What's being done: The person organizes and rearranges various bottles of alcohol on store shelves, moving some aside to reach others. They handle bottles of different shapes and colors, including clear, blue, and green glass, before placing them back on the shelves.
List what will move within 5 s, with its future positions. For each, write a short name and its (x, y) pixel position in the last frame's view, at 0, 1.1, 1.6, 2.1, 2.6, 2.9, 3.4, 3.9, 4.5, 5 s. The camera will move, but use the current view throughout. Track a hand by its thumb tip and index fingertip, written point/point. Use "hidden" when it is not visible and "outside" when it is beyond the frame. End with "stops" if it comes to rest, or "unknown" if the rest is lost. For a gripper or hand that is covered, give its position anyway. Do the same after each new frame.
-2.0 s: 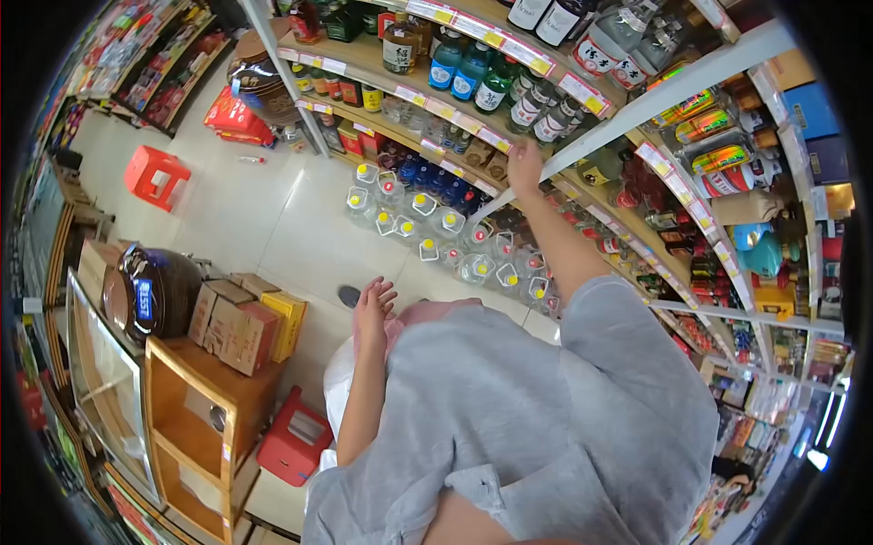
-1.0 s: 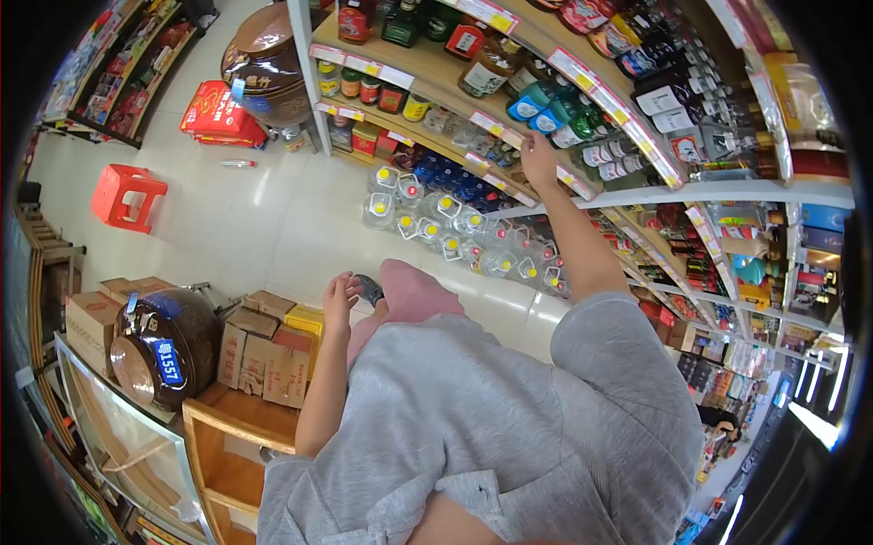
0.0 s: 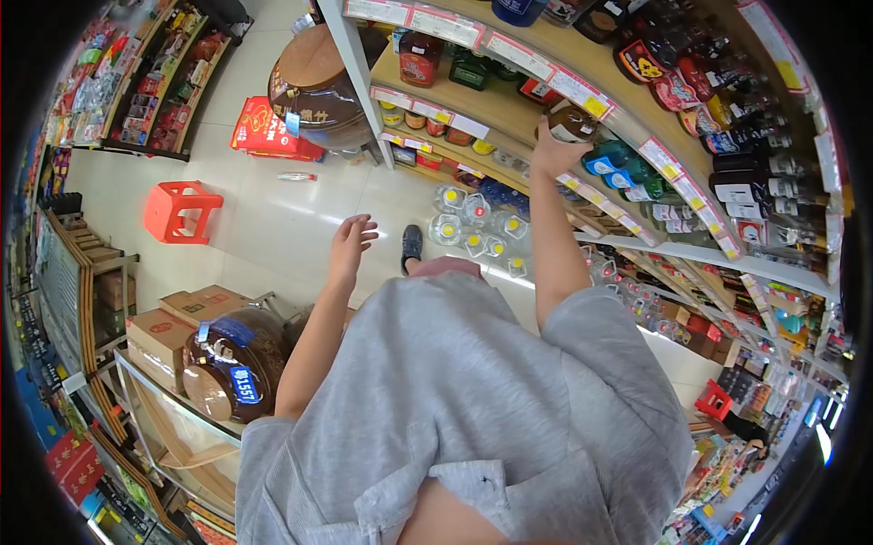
dark liquor bottle with red label and red cap: (419, 59) (418, 57) (419, 56) (416, 56) (422, 52) (421, 55) (416, 56) (448, 79) (507, 89) (511, 87)
left hand: (361, 219)/(370, 217) (437, 74)/(401, 41) (427, 74)/(396, 45) (426, 69)/(401, 41) (429, 71)/(404, 41) (409, 90)/(392, 61) (393, 141)/(386, 118) (391, 141)/(387, 121) (393, 139)/(388, 118) (399, 147)/(394, 126)
right hand: (542, 116)/(588, 132) (455, 61)/(499, 54) (449, 56)/(511, 53) (440, 89)/(466, 74) (459, 157)/(479, 143) (427, 89)/(453, 71) (413, 28)/(444, 29) (452, 74)/(472, 77) (526, 69)/(547, 59) (534, 65)/(550, 59)

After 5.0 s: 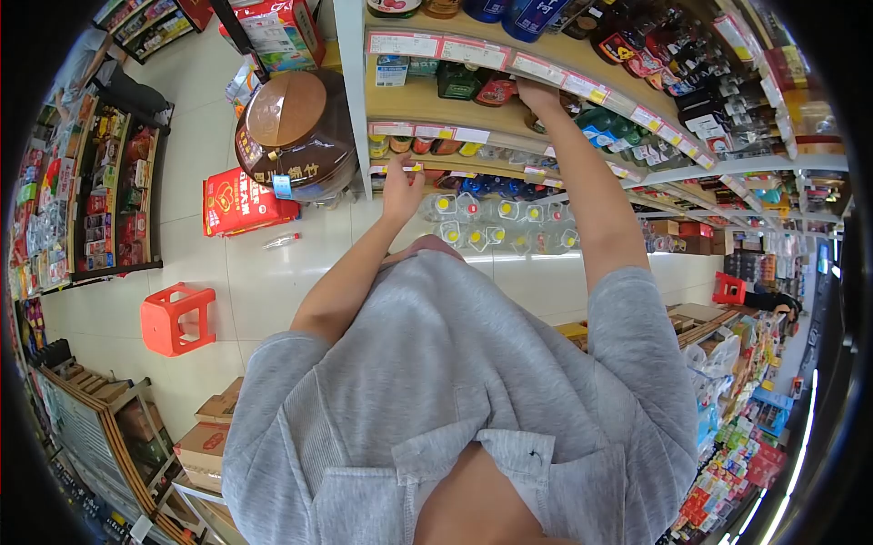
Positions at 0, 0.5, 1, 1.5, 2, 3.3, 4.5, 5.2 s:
dark liquor bottle with red label and red cap: (498, 90) (520, 104) (521, 95) stops
left hand: (419, 173)/(407, 156) (418, 173)/(405, 156) (419, 177)/(407, 160) (423, 180)/(412, 164) (477, 84)/(472, 56) (493, 23)/(497, 7) (595, 258)/(598, 234) (635, 348)/(625, 352)
right hand: (514, 65)/(521, 55) (533, 76)/(543, 71) (540, 83)/(540, 70) (536, 86)/(542, 75) (545, 49)/(581, 41) (528, 11)/(567, 14) (570, 235)/(554, 218) (653, 355)/(660, 348)

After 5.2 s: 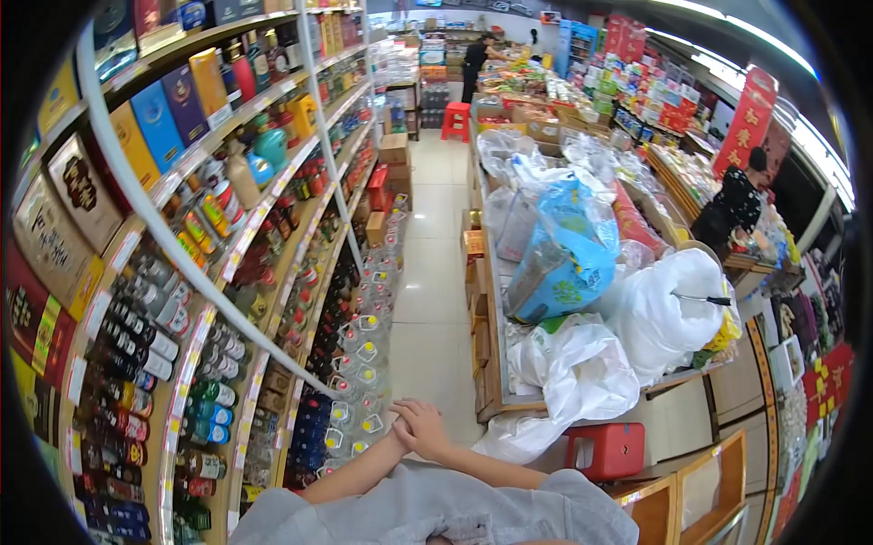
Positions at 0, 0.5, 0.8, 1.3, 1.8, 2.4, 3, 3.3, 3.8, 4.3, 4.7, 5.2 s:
left hand: (417, 404)/(430, 406) (433, 372)/(442, 375) (411, 301)/(414, 297) (407, 237)/(403, 226) (424, 180)/(420, 173) (419, 141)/(414, 136) (407, 125)/(401, 123) (410, 111)/(401, 111) (397, 102)/(387, 101) (361, 81)/(352, 78) (356, 82)/(348, 79) (353, 62)/(349, 59)
right hand: (395, 426)/(393, 409) (423, 371)/(425, 362) (404, 293)/(409, 286) (401, 231)/(407, 230) (423, 167)/(422, 171) (414, 131)/(415, 134) (404, 120)/(402, 122) (407, 108)/(403, 111) (392, 100)/(387, 103) (359, 80)/(356, 75) stops

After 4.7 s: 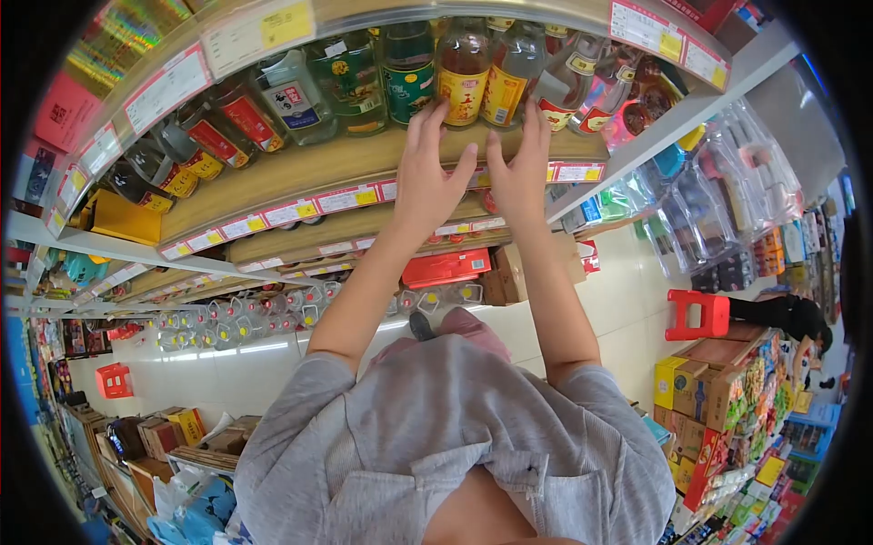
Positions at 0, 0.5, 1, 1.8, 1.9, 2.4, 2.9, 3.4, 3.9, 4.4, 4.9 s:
left hand: (470, 147)/(447, 103) (548, 55)/(538, 22) (560, 32)/outside (616, 98)/(606, 69) (639, 105)/(654, 79) (616, 34)/(616, 6) (661, 57)/(645, 17) (658, 56)/(651, 18) (552, 113)/(546, 79) (469, 135)/(446, 106) (584, 141)/(583, 112)
right hand: (491, 137)/(532, 103) (505, 147)/(538, 106) (581, 168)/(587, 150) (592, 182)/(591, 172) (592, 178)/(595, 165) (555, 121)/(593, 110) (588, 151)/(625, 135) (595, 125)/(634, 118) (593, 123)/(628, 113) (553, 124)/(586, 107) (579, 135)/(608, 119)

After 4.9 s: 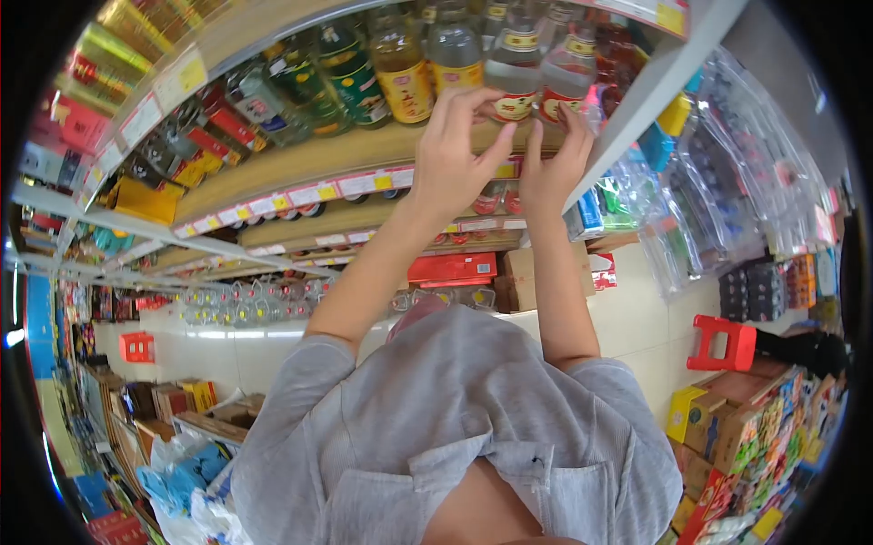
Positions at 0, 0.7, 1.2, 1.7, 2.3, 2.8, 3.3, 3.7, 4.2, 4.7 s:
clear glass bottle with yellow label: (458, 63) (458, 63) (458, 63) (458, 63) (458, 63) (458, 63) (458, 63) (454, 78) (454, 95) (450, 91)
right hand: (531, 123)/(564, 101) (550, 123)/(595, 101) (541, 109)/(603, 92) (536, 109)/(604, 96) (544, 120)/(596, 104) unknown

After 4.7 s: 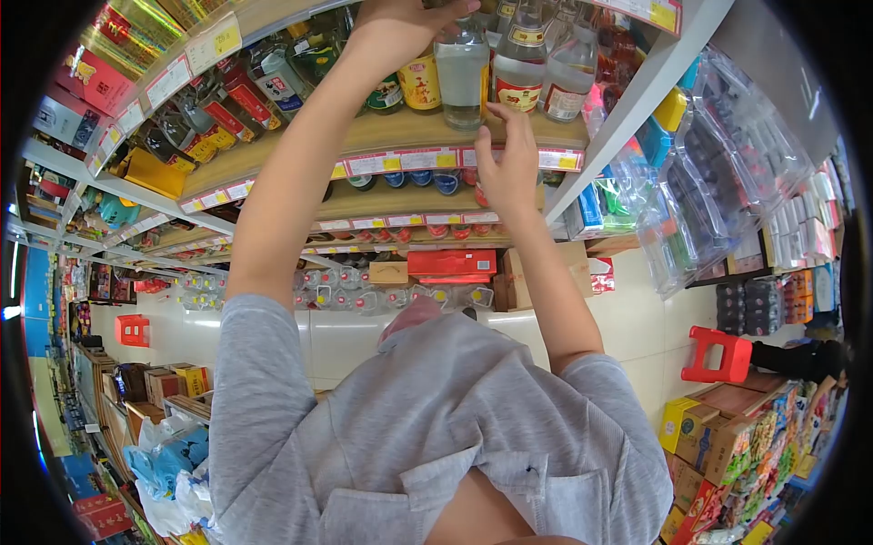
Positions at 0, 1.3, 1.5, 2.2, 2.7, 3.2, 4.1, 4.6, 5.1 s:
left hand: (482, 4)/(448, 4) outside outside outside outside outside outside (319, 132)/(307, 120) (317, 123)/(303, 101)
right hand: (485, 131)/(493, 107) (481, 133)/(483, 105) (478, 135)/(482, 106) (475, 135)/(475, 110) (475, 137)/(476, 113) (477, 135)/(478, 113) (468, 134)/(475, 102) (462, 136)/(464, 112) (342, 130)/(351, 97)

